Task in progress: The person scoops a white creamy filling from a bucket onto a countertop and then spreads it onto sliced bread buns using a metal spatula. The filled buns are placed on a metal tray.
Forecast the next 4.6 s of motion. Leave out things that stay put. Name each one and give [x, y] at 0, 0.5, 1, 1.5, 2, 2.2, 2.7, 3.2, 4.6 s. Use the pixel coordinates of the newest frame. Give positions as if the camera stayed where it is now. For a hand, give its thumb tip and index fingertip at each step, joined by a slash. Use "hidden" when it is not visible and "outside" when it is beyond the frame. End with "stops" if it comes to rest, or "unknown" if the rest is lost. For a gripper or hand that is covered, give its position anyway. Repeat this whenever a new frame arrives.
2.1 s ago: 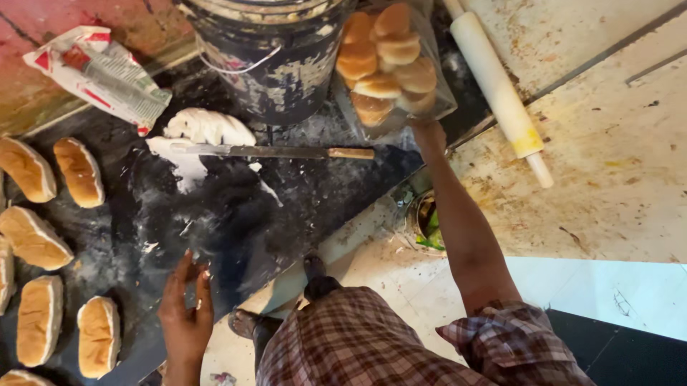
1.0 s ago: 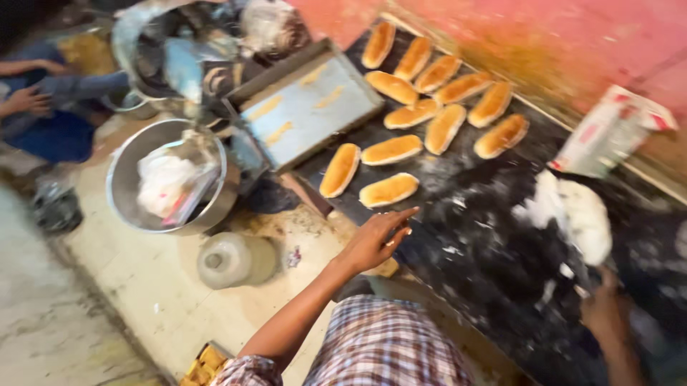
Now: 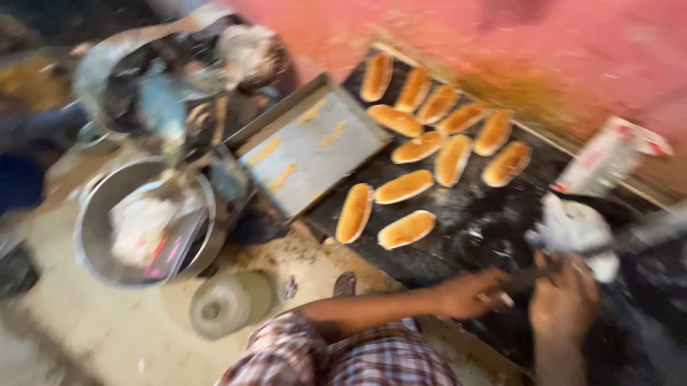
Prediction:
long metal spatula with wooden handle: [585, 255] [569, 267] [448, 215] [646, 277] outside outside outside outside outside
left hand: [492, 300]/[504, 283] [432, 271]/[431, 268] [372, 253]/[371, 253] [501, 286]/[499, 284] outside outside outside [676, 371]/outside [615, 335]/[648, 283]
right hand: [575, 268]/[573, 262] [602, 251]/[603, 244] [627, 272]/[643, 262] [557, 285]/[583, 273] outside outside outside outside outside

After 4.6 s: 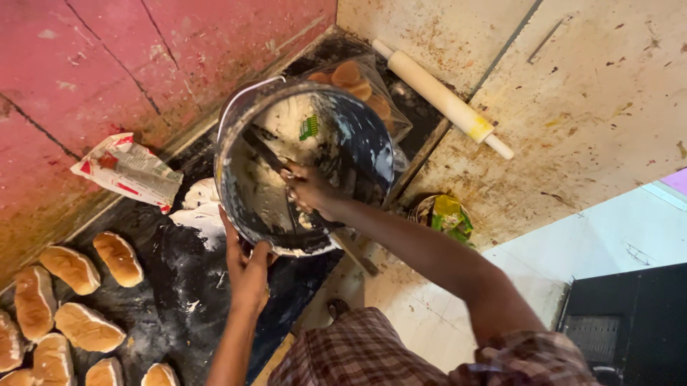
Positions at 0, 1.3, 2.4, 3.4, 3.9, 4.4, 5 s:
long metal spatula with wooden handle: [295, 184] [415, 199] [320, 133] [350, 192] [336, 253] [379, 122] [312, 141]
black cream-smeared bucket: [305, 167] [293, 129] [315, 146] [261, 103] [261, 98] [305, 133] [300, 145]
left hand: [266, 246]/[223, 212] [250, 195]/[210, 165] [279, 226]/[226, 184] [217, 142]/[176, 112] [207, 134]/[167, 107] [270, 209]/[211, 169] [268, 232]/[207, 184]
right hand: [281, 176]/[281, 160] [459, 237]/[430, 204] [316, 141]/[302, 123] [383, 232]/[369, 208] [380, 274]/[352, 252] [356, 125]/[344, 111] [305, 147]/[293, 134]

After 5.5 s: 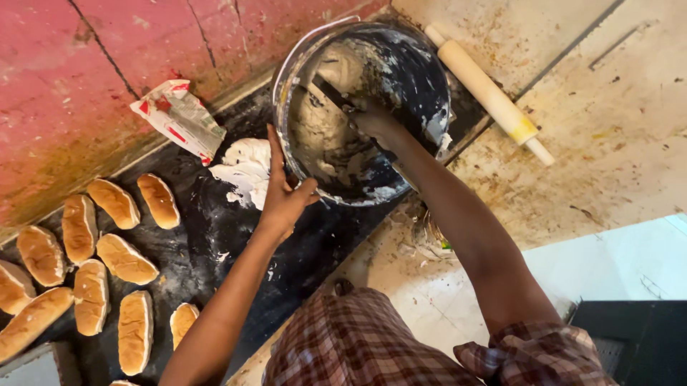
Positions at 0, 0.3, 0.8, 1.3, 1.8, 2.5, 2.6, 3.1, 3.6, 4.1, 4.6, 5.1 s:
long metal spatula with wooden handle: [360, 116] [379, 125] [365, 182] [337, 194] [290, 186] [308, 227] [311, 209] [306, 218] [300, 194] [311, 204] [323, 170] [306, 261]
black cream-smeared bucket: [362, 113] [360, 95] [320, 42] [301, 115] stops
left hand: [314, 184]/[268, 130] [309, 159]/[264, 110] [267, 26]/[252, 13] [215, 210]/[197, 187] [233, 323]/[217, 305] [256, 296]/[234, 278] [258, 296]/[235, 280] [254, 294]/[232, 277] [259, 297]/[230, 281] [262, 294]/[228, 279] [257, 292]/[225, 278] [247, 290]/[225, 272]
right hand: [345, 112]/[340, 103] [369, 123]/[366, 103] [381, 219]/[376, 217] [362, 214]/[348, 192] [282, 186]/[276, 178] [330, 237]/[317, 228] [329, 220]/[321, 216] [319, 227]/[309, 223] [314, 210]/[309, 209] [322, 204]/[315, 206] [340, 181]/[327, 173] [311, 264]/[304, 250]

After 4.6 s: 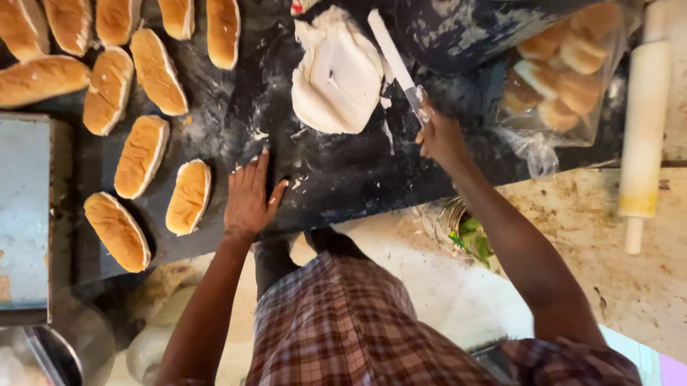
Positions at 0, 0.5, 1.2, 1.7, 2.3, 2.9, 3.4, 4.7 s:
long metal spatula with wooden handle: [418, 105] [343, 186] [386, 125] [364, 119] [387, 123] [374, 116] [386, 112] [360, 145]
left hand: [283, 185]/[261, 152] [275, 178]/[264, 147] [271, 181]/[257, 151] [272, 186]/[260, 157] [273, 182]/[258, 152] [276, 179]/[261, 149] [276, 176]/[260, 145] [268, 179]/[251, 148]
right hand: [426, 129]/[418, 111] [347, 194]/[348, 173] [400, 161]/[393, 133] [379, 128]/[369, 112] [407, 153]/[394, 127] [390, 128]/[375, 113] [395, 140]/[385, 129] [374, 148]/[371, 146]

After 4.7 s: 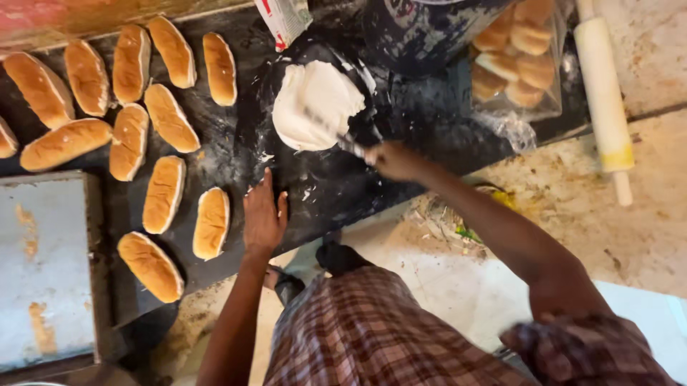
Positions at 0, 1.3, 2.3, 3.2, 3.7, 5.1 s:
long metal spatula with wooden handle: [360, 151] [356, 166] [348, 191] [371, 123] [380, 118] [367, 175]
right hand: [373, 151]/[370, 150] [366, 179]/[361, 158] [355, 197]/[351, 179] [384, 150]/[378, 145] [394, 133]/[389, 128] [379, 182]/[372, 169]

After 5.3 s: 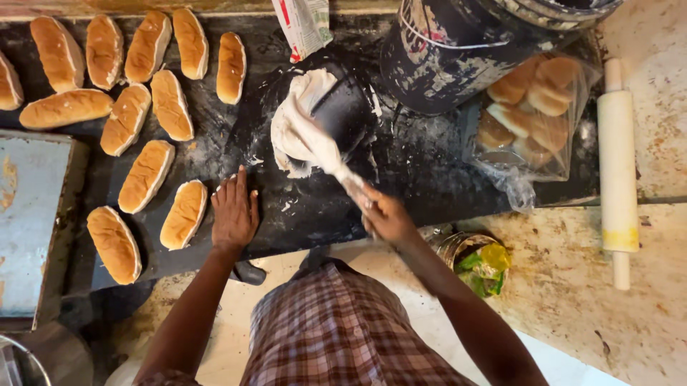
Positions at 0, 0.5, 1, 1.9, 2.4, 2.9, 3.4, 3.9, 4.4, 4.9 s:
long metal spatula with wooden handle: [352, 186] [378, 181] [312, 208] [328, 165] [323, 142] [327, 196] [353, 162] [319, 229] [310, 201] [335, 154]
left hand: [254, 195]/[239, 169] [252, 196]/[236, 169] [241, 192]/[226, 166] [239, 184]/[219, 156] [238, 186]/[220, 160] [237, 191]/[217, 165] [238, 192]/[217, 167] [232, 188]/[212, 162] [231, 199]/[207, 172] [260, 209]/[248, 178]
right hand: [364, 207]/[361, 182] [386, 205]/[381, 178] [321, 215]/[316, 198] [331, 194]/[332, 162] [329, 161]/[324, 141] [340, 218]/[338, 194] [372, 195]/[357, 168] [332, 243]/[326, 221] [324, 211]/[316, 198] [349, 187]/[337, 167]

